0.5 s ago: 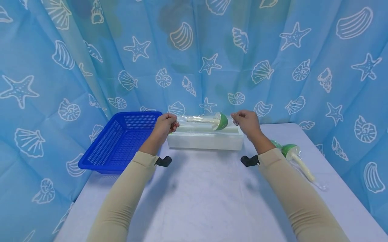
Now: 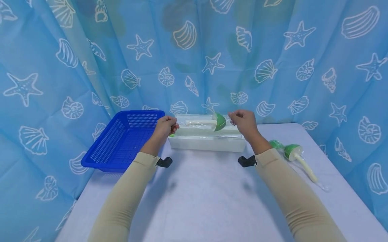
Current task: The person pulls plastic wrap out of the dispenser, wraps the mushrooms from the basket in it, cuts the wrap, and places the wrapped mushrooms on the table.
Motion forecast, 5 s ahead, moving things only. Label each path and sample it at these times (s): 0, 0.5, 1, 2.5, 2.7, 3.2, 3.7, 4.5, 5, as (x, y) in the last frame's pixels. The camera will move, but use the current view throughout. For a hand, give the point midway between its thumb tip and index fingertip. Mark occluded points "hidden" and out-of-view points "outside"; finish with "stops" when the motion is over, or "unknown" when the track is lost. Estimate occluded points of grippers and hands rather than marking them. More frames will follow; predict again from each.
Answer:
green-capped mushroom with white stem: (210, 122) (215, 119) (214, 115) (208, 162) (209, 161) (210, 160) (202, 162) stops
clear plastic wrap sheet: (203, 124) (206, 121) (204, 117) (199, 154) (200, 153) (203, 154) (197, 156) (179, 150) (179, 150)
left hand: (180, 120) (182, 114) (180, 111) (181, 158) (183, 158) (185, 158) (182, 160) (178, 137) (182, 134)
right hand: (231, 116) (238, 114) (238, 109) (235, 163) (234, 162) (235, 163) (233, 159) (199, 135) (188, 137)

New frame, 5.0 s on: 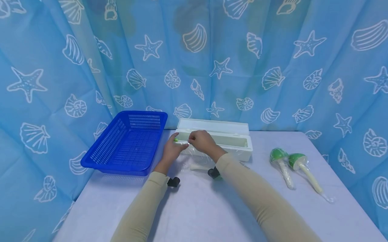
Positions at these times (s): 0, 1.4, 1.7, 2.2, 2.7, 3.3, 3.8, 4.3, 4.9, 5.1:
right hand: (192, 140) (182, 139) (186, 139) (187, 140) (188, 140) (188, 140) (189, 140) (189, 140) (194, 141) (199, 142)

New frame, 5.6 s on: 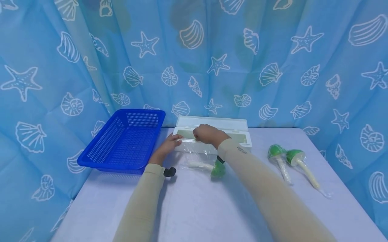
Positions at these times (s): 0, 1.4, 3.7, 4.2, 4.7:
clear plastic wrap sheet: (202, 159) (202, 159) (202, 159) (209, 163) (207, 167)
right hand: (200, 140) (246, 141) (244, 148) (237, 157) (231, 147)

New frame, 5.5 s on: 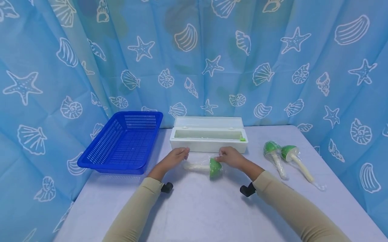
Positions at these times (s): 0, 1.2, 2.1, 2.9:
green-capped mushroom with white stem: (207, 167) (208, 158) (208, 154) (213, 162)
clear plastic wrap sheet: (202, 165) (205, 159) (205, 154) (210, 163)
left hand: (192, 154) (201, 160) (198, 152) (208, 162)
right hand: (220, 157) (216, 150) (218, 146) (218, 149)

